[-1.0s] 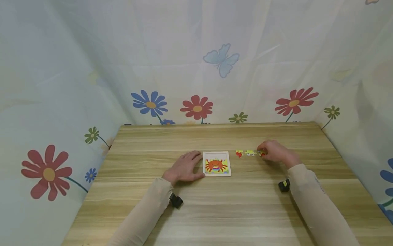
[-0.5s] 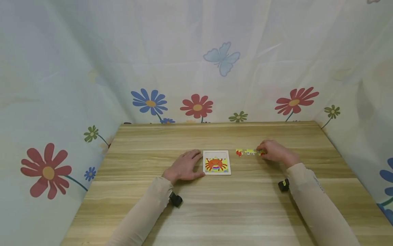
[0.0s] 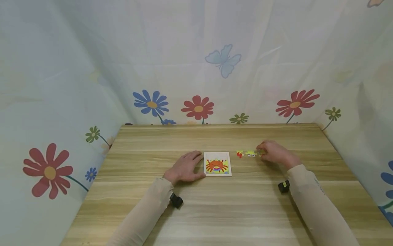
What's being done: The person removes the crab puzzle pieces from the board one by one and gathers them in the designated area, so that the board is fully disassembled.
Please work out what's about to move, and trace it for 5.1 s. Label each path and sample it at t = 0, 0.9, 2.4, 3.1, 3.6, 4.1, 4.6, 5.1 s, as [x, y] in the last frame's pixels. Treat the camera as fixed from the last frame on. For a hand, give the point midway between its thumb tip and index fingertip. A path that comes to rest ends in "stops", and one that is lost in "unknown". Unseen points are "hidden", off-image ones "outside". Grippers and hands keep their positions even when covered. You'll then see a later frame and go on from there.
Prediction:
right hand: [252, 152] [227, 149] [204, 160] [203, 163] [203, 163] [203, 162] stops

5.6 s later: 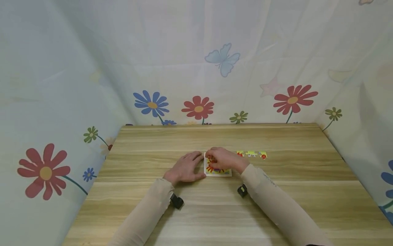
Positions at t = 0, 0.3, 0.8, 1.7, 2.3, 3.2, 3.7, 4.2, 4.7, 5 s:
yellow puzzle piece with crab legs and shell edge: [211, 160] [212, 160] [216, 157] [229, 154] [237, 155] [242, 161] stops
right hand: [204, 160] [204, 160] [207, 158] [220, 154] [229, 156] [236, 161] stops

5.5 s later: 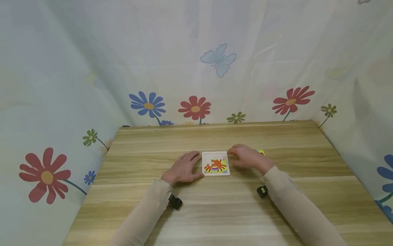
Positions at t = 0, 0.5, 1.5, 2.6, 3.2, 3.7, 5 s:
right hand: [224, 157] [218, 156] [210, 161] stops

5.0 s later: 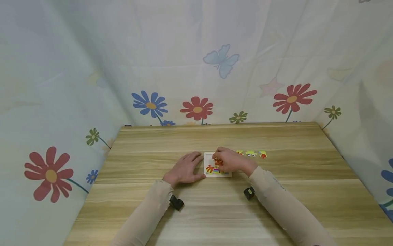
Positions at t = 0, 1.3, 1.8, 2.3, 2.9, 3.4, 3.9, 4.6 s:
orange crab body puzzle piece: [219, 162] [230, 161] [237, 160] [243, 161] [250, 163] [253, 165] stops
right hand: [211, 162] [224, 159] [230, 159] [237, 161] [244, 162] [246, 164] stops

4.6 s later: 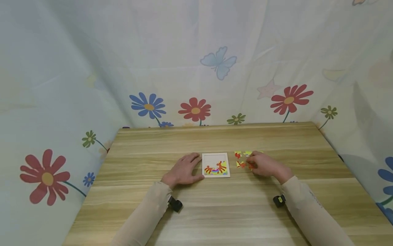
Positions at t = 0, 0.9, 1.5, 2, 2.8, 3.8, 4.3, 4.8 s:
right hand: [244, 165] [243, 164] [237, 160] [229, 158] [216, 162] stops

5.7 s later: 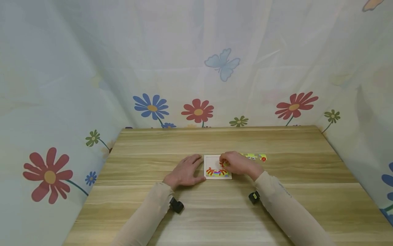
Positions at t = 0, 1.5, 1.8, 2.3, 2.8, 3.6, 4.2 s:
yellow puzzle piece with red crab legs: [225, 163] [236, 162] [242, 162] [250, 164] [258, 165] [264, 170] [265, 172]
right hand: [218, 164] [228, 163] [234, 162] [241, 165] [249, 166] [258, 170] [259, 172]

